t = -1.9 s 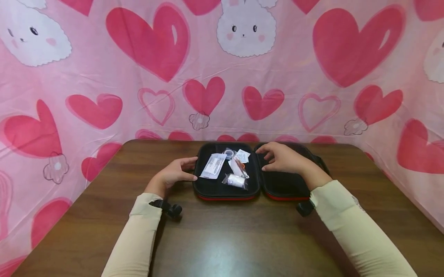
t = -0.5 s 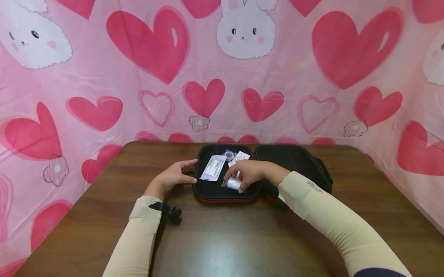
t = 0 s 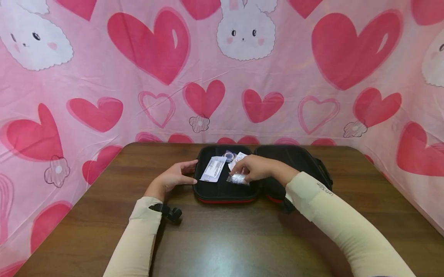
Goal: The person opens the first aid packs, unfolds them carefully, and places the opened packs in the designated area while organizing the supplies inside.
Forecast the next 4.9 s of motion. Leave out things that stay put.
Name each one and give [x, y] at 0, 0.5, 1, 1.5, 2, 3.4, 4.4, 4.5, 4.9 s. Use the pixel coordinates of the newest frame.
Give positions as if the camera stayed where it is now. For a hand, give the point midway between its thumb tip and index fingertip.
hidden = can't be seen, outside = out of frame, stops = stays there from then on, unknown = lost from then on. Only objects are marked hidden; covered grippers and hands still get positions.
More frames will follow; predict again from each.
wrapped white gauze roll: [239, 178] [250, 167] [261, 154] [264, 151] [275, 151] [298, 158] stops
right hand: [238, 180] [250, 166] [260, 154] [263, 150] [277, 151] [302, 160] stops

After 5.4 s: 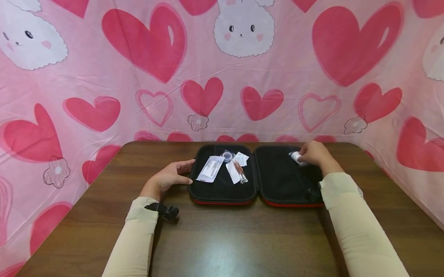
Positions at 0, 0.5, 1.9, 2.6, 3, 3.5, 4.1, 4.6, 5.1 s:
wrapped white gauze roll: [297, 157] [295, 160] [283, 168] [277, 174] stops
right hand: [301, 159] [298, 162] [294, 165] [293, 166] [296, 164] [285, 160] [255, 164] [240, 166] [233, 169]

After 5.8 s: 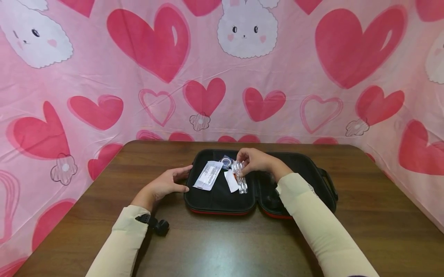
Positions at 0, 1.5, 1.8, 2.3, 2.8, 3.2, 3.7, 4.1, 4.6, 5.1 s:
clear packet of brown swabs: [240, 177] [271, 162] [277, 165] [293, 162] [307, 167] [314, 174] [319, 180] [310, 184] [308, 186] [298, 191]
right hand: [240, 170] [274, 152] [281, 154] [301, 154] [317, 158] [322, 165] [327, 173] [318, 180] [317, 182] [308, 186]

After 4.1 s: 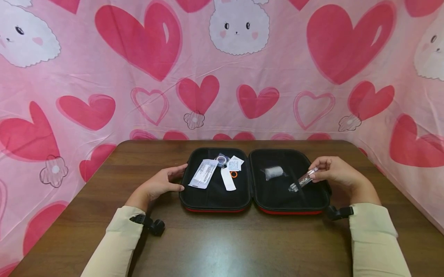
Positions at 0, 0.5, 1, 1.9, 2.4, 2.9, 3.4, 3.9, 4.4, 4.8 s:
clear packet of brown swabs: [304, 180] [302, 182] [292, 187] [277, 197] stops
right hand: [312, 176] [311, 178] [302, 182] [298, 184] [293, 173] [276, 168] [256, 164] [239, 166] [236, 163] [235, 165]

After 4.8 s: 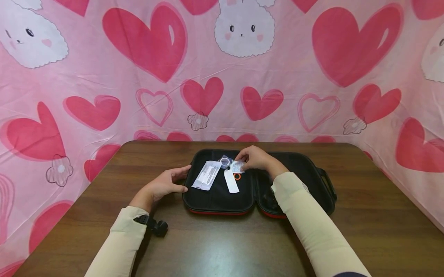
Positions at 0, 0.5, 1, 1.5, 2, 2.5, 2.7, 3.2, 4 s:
square white wipe sachet: [238, 167] [239, 168] [240, 167] [247, 165] [255, 163] [265, 163] [269, 162] [279, 161] [294, 158]
right hand: [239, 167] [240, 168] [242, 164] [249, 161] [258, 159] [270, 159] [275, 158] [286, 158] [301, 155]

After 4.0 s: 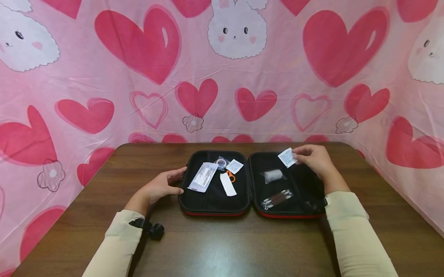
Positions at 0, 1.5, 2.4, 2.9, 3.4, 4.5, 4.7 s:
square white wipe sachet: [288, 158] [286, 167] [274, 168] [274, 168] [274, 168] hidden hidden
right hand: [295, 154] [292, 165] [285, 167] [288, 164] [278, 157] [243, 161] [239, 162]

